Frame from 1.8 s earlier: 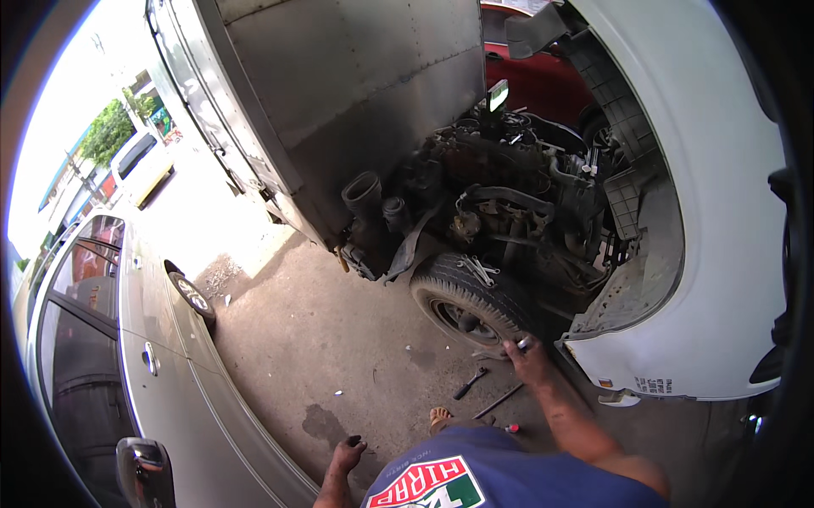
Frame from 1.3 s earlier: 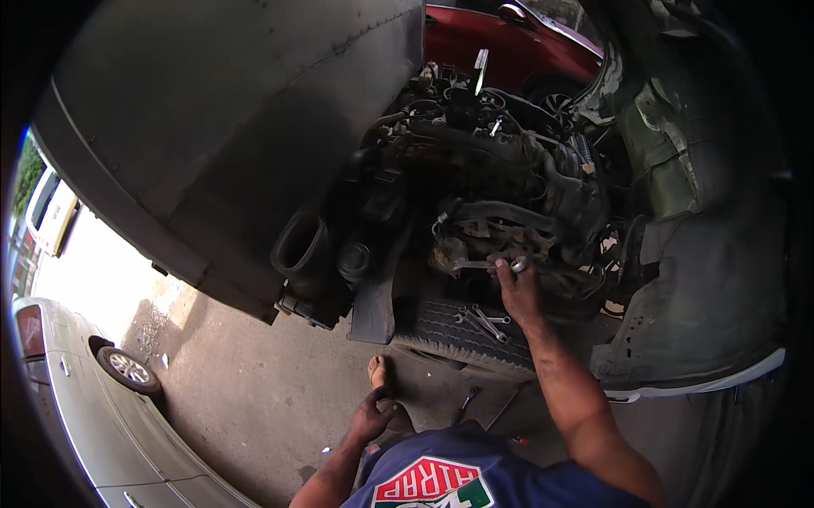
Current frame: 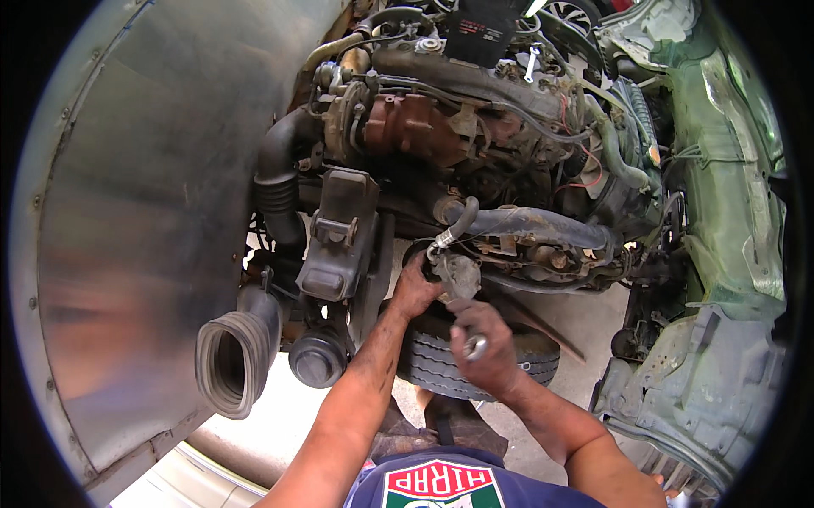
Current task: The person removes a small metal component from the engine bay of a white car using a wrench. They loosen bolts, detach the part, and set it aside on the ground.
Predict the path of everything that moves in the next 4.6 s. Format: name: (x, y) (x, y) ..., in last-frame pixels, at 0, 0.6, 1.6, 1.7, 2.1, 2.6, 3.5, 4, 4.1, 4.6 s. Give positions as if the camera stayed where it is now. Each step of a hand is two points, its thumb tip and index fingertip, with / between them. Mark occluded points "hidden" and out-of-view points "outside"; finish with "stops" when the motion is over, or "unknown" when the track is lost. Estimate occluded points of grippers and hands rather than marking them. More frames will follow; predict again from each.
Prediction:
large combination wrench: (458, 305) (488, 249) (495, 245) (491, 250) (484, 239) (487, 239) (479, 246) (482, 248) (479, 243) (472, 247)
left hand: (451, 284)/(434, 253) (463, 276)/(444, 253) (459, 274)/(443, 261) (459, 273)/(446, 261) (460, 295)/(424, 263) (458, 274)/(434, 257) (457, 272)/(443, 261) stops
right hand: (460, 318)/(464, 308) (515, 240)/(509, 227) (515, 197)/(521, 176) (514, 209)/(517, 189) (509, 205)/(514, 188) (508, 207)/(513, 192) (502, 222)/(494, 204) (472, 251)/(462, 218) (491, 210)/(488, 179) (485, 231)/(482, 219)

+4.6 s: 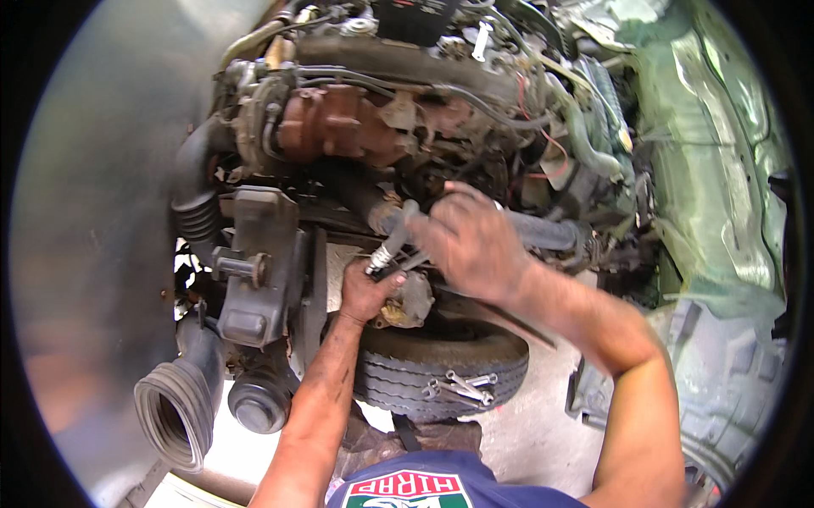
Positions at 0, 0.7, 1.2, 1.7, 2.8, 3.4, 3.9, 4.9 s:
large combination wrench: (417, 259) (437, 252) (490, 300) (435, 351) (484, 386) (498, 373) (499, 356) (485, 414)
metal AC compressor: (406, 301) (401, 294) (392, 292) (389, 297) (418, 339) (414, 345) (419, 344) (408, 332)
left hand: (405, 279)/(394, 268) (401, 277)/(384, 259) (370, 285)/(359, 272) (373, 307)/(364, 306) (412, 356)/(392, 376) (374, 291)/(387, 283) (411, 297)/(410, 290) (402, 277)/(402, 265)
right hand: (428, 246)/(423, 230) (475, 240)/(482, 205) (498, 245)/(480, 260) (414, 285)/(412, 298) (442, 334)/(444, 362) (454, 322)/(451, 354) (459, 360)/(468, 345) (463, 398)/(464, 393)

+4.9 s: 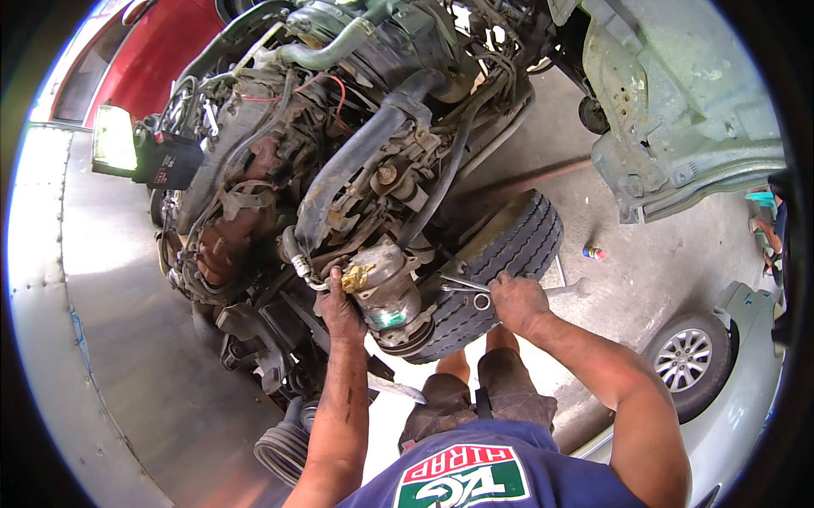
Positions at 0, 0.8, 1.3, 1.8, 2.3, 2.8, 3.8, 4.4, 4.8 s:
large combination wrench: (537, 293) (562, 298) (563, 271) (583, 261) (305, 237) (328, 219) (314, 241) (300, 261) (319, 209)
metal AC compressor: (384, 295) (376, 309) (361, 319) (395, 291) (398, 282) (386, 289) (392, 283) (380, 298) (386, 291)
bunch of small wrenches: (468, 284) (563, 292) (563, 266) hidden hidden hidden hidden hidden hidden
left hand: (334, 271)/(335, 261) (320, 291)/(330, 279) (301, 303)/(310, 284) (351, 270)/(351, 266) (358, 273)/(353, 244) (333, 285)/(356, 248) (380, 263)/(370, 255) (339, 268)/(349, 258) (341, 261)/(350, 253)
right hand: (500, 297)/(500, 291) (557, 307)/(560, 310) (558, 281)/(562, 287) (562, 215)/(562, 236) (235, 131)/(257, 171) (283, 143)/(299, 168) (294, 191)/(306, 208) (242, 280)/(219, 268) (200, 298)/(174, 285)

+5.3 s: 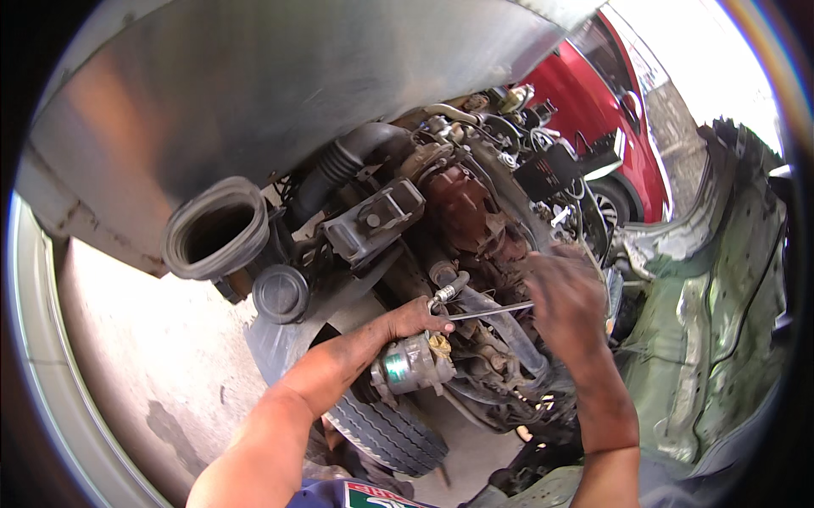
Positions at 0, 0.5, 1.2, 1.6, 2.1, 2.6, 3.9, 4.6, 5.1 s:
large combination wrench: (493, 310) (493, 296) (476, 301) (476, 310) (483, 327) (473, 320) (462, 331) (495, 315) (470, 327)
left hand: (451, 329)/(445, 326) (442, 325)/(438, 325) (436, 315)/(435, 325) (415, 288)/(436, 318) (409, 303)/(424, 321) (427, 316)/(427, 334) (428, 376)/(400, 328) (424, 371)/(398, 321) (417, 372)/(390, 322)
right hand: (527, 273)/(533, 248) (538, 278)/(543, 257) (513, 269)/(501, 274) (530, 283)/(514, 292) (507, 333)/(505, 337) (500, 319)/(492, 323) (464, 343)/(468, 337) (535, 305)/(523, 311) (475, 332)/(476, 331)

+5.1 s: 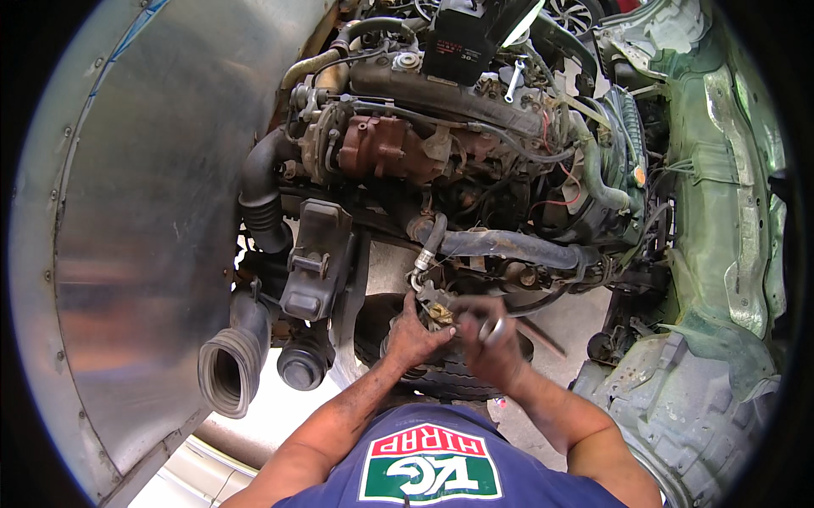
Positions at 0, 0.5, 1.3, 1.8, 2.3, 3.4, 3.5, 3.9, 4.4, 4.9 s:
large combination wrench: (458, 309) (485, 241) (472, 254) (487, 271) (475, 262) (453, 322) (474, 261) (528, 250) (481, 380) (467, 386)
left hand: (451, 333)/(408, 293) (450, 331)/(409, 289) (450, 332)/(405, 288) (449, 332)/(408, 289) (448, 332)/(406, 289) (447, 332)/(405, 289) (449, 330)/(406, 286) (447, 325)/(407, 281) (440, 322)/(408, 280) (438, 321)/(411, 282)
right hand: (463, 316)/(468, 307) (523, 196)/(512, 211) (500, 215)/(490, 231) (528, 249)/(512, 258) (484, 240)/(481, 248) (441, 328)/(443, 318) (493, 236)/(481, 254) (573, 216)/(548, 234) (451, 378)/(458, 373) (448, 363)/(463, 340)

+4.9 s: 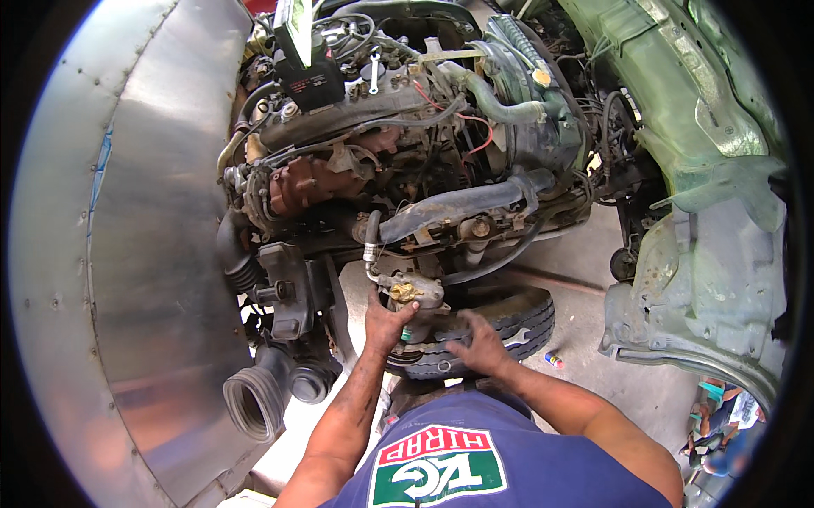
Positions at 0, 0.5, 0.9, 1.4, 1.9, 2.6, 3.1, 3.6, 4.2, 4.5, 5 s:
left hand: (416, 305)/(384, 281) (384, 283)/(390, 278) (390, 281)/(394, 280) stops
right hand: (450, 341)/(459, 315) (418, 274)/(414, 291) (425, 275)/(415, 288) stops

